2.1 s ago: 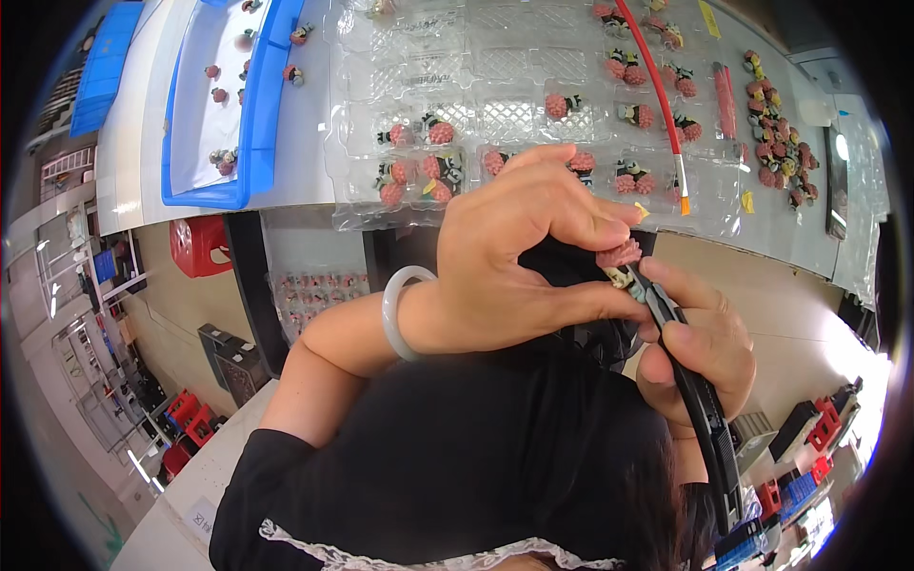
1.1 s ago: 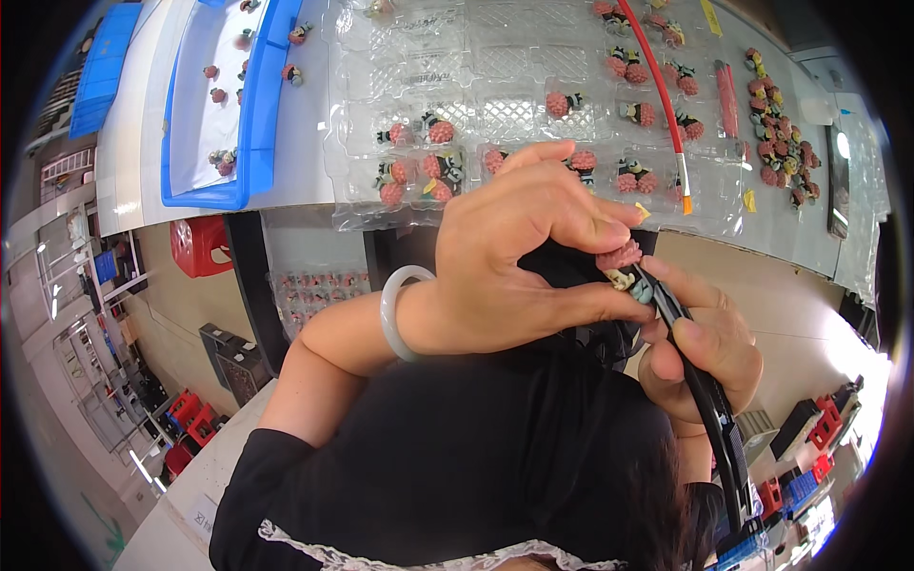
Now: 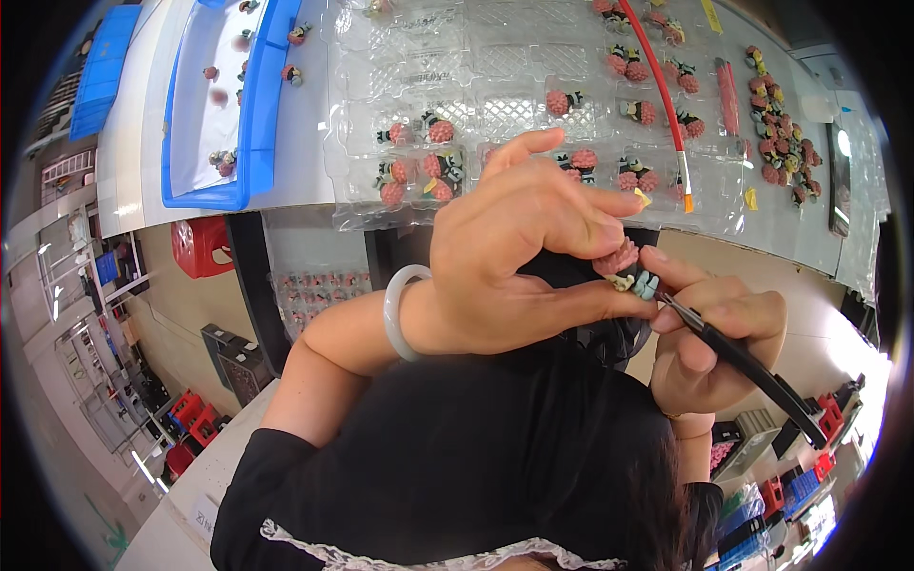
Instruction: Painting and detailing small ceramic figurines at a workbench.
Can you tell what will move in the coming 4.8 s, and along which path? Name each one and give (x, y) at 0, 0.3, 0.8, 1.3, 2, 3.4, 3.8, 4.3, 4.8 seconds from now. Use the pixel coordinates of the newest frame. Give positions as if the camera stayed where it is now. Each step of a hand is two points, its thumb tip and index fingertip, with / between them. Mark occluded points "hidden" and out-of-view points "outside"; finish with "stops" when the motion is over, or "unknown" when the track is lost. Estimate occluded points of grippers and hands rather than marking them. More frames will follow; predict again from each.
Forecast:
right hand: (695, 386)/(716, 311) (641, 376)/(710, 315) (641, 373)/(706, 315) (661, 358)/(697, 306) (657, 367)/(711, 316) (660, 353)/(687, 315) (660, 358)/(695, 317) (652, 367)/(701, 319) (666, 369)/(700, 319)

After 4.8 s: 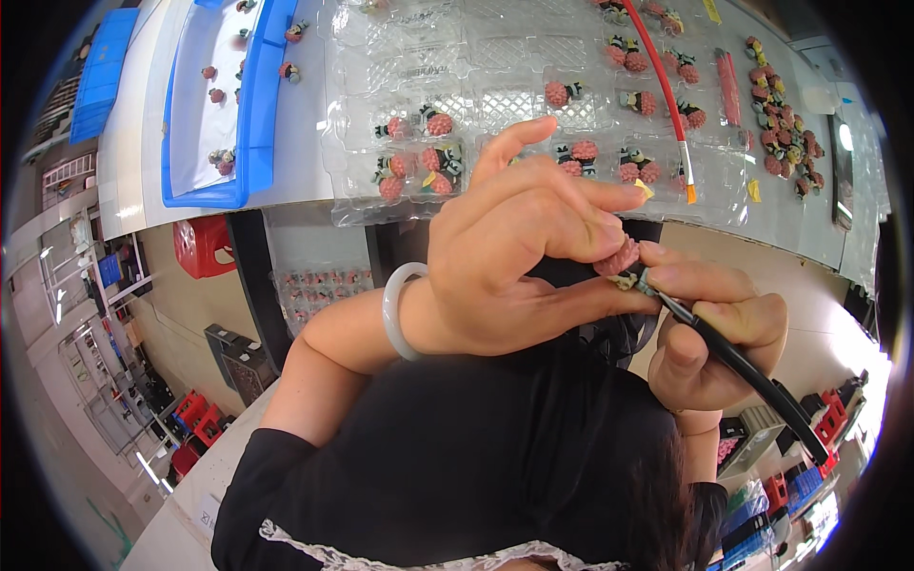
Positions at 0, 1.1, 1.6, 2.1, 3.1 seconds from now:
pink-headed figurine with teal base: hidden (599, 212) (601, 216) (605, 227) (620, 275)
black utility knife: (745, 367) (832, 257) (760, 265) (814, 252) (713, 393)
red paintbrush: (661, 71) (803, 173) (784, 215) (631, 27) (631, 27)
right hand: (668, 362)/(703, 309) (755, 185)/(746, 165) (707, 190)/(711, 181) (811, 182)/(764, 133) (629, 389)/(721, 345)

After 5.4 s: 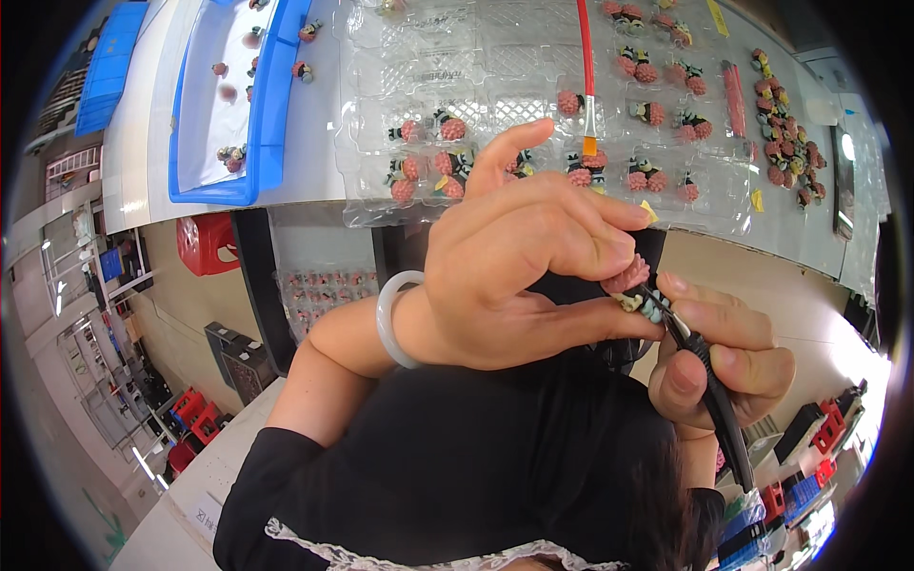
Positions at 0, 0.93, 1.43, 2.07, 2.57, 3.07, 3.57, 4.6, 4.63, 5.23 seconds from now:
pink-headed figurine with teal base: (634, 285) (635, 281) (635, 278) (635, 279) (634, 278) (635, 276) (638, 277) (552, 203) (555, 203) (585, 203)
black utility knife: (714, 393) (717, 393) (719, 388) (720, 387) (719, 386) (720, 386) (724, 387) (580, 73) (602, 65) (749, 190)
red paintbrush: (587, 46) (587, 46) (587, 46) (587, 46) (587, 46) (587, 46) (587, 46) (568, 25) (611, 23) (779, 184)
right hand: (662, 389)/(718, 352) (662, 385)/(725, 352) (652, 372)/(727, 343) (671, 381)/(721, 347) (652, 377)/(718, 344) (653, 371)/(719, 341) (663, 368)/(725, 339) (599, 96)/(618, 96) (610, 94)/(625, 98) (683, 169)/(683, 180)

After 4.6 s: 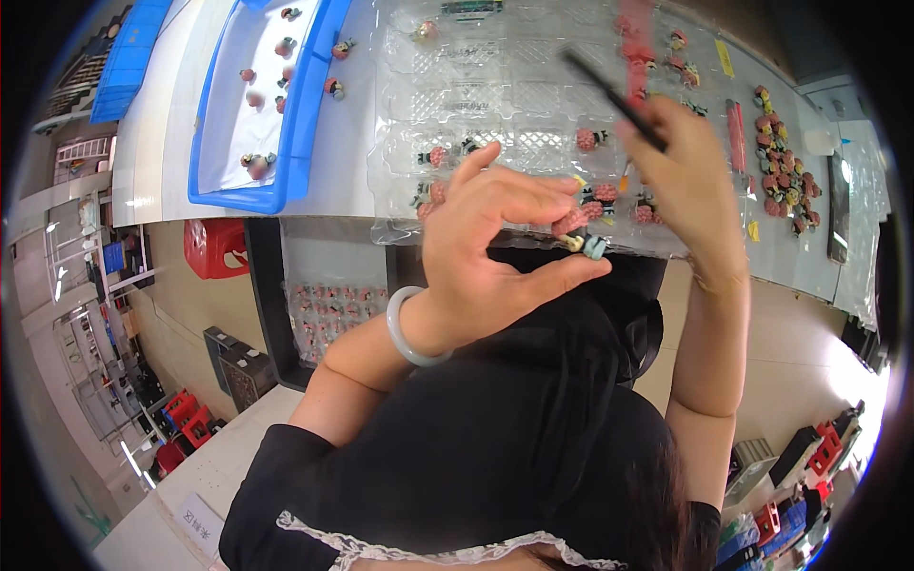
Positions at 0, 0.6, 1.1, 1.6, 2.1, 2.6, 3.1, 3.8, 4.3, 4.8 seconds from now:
pink-headed figurine with teal base: (578, 234) (604, 235) (604, 273) (619, 275) (625, 289) (632, 304) (638, 320) (629, 311) (623, 307) (622, 307)
black utility knife: (623, 107) (746, 227) (678, 132) (808, 192) (737, 213) (783, 253) (739, 420) (708, 423) (695, 419) (697, 417)
red paintbrush: (636, 71) (770, 223) (705, 92) (646, 82) stops
left hand: (582, 264)/(561, 215) (609, 251)/(587, 228) (598, 310)/(592, 246) (606, 319)/(607, 243) (532, 302)/(536, 213) (536, 289)/(531, 216) (620, 371)/(632, 289) (621, 357)/(624, 292) (611, 353)/(617, 289) (625, 342)/(607, 290)
right hand: (629, 134)/(641, 138) (690, 207)/(690, 217) (690, 158)/(697, 151) (765, 152)/(734, 163) (721, 190)/(668, 228) (790, 226)/(721, 194) (669, 482)/(724, 376) (645, 409)/(680, 361) (617, 373)/(670, 357) (622, 382)/(669, 356)

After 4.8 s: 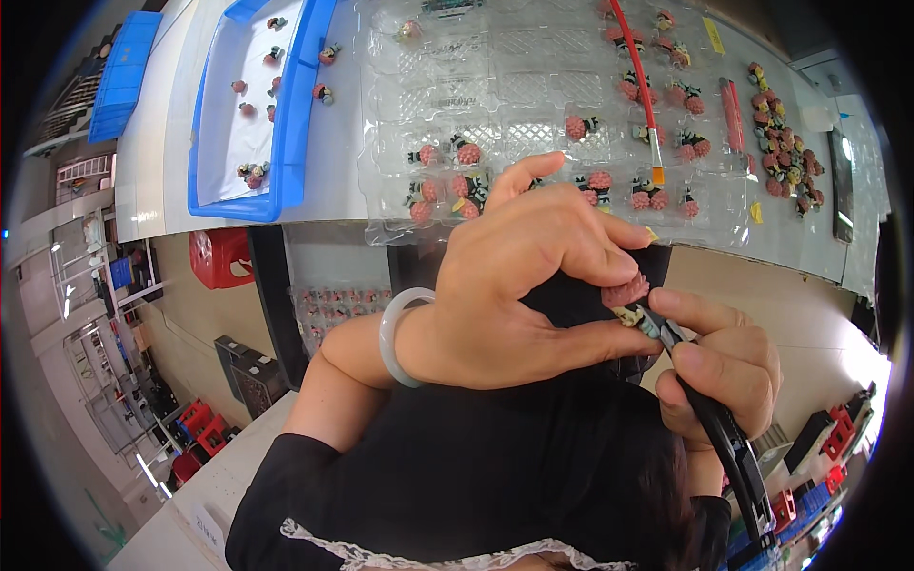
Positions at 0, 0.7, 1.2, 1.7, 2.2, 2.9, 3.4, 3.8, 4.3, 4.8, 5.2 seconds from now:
pink-headed figurine with teal base: (631, 304) (626, 301) (626, 299) (626, 297) (627, 295) (623, 292) stops
black utility knife: (715, 421) (706, 415) (706, 412) (705, 412) (749, 385) (693, 394) (692, 393) (695, 388) (691, 385) stops
right hand: (634, 386)/(684, 356) (627, 368)/(677, 349) (627, 368)/(675, 349) (626, 367)/(676, 350) (670, 375)/(720, 341) (646, 390)/(699, 379) (639, 376)/(693, 365) (633, 370)/(690, 363) (635, 373)/(691, 364) (636, 373)/(692, 365) (645, 373)/(694, 358)

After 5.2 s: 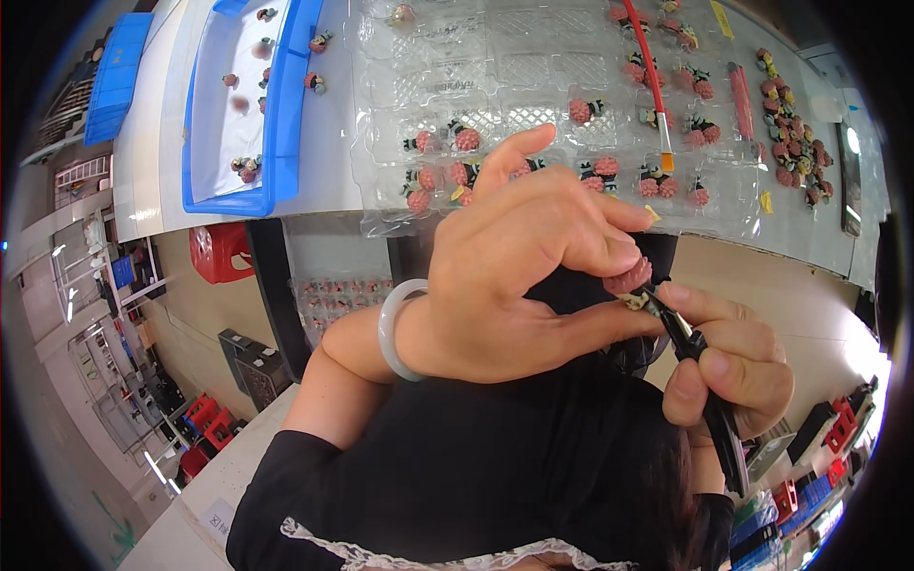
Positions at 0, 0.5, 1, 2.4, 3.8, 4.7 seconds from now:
pink-headed figurine with teal base: (633, 285) (590, 203) (601, 203) hidden hidden hidden
black utility knife: (708, 385) (665, 87) (769, 261) (723, 186) (735, 247) (712, 224)
red paintbrush: (648, 56) (648, 56) (805, 236) (647, 33) stops
pink-headed figurine with pale base: (420, 141) (420, 141) (420, 141) (420, 141) (409, 151) (622, 213)
left hand: (638, 310)/(619, 271) (597, 252)/(578, 181) (592, 228)/(587, 170) (624, 256)/(638, 187) (412, 145)/(413, 136) (590, 206)/(621, 190)
right hand: (657, 377)/(709, 364) (694, 109)/(695, 97) (713, 188)/(711, 180) (650, 238)/(674, 204) (688, 259)/(685, 252) (647, 244)/(660, 242)

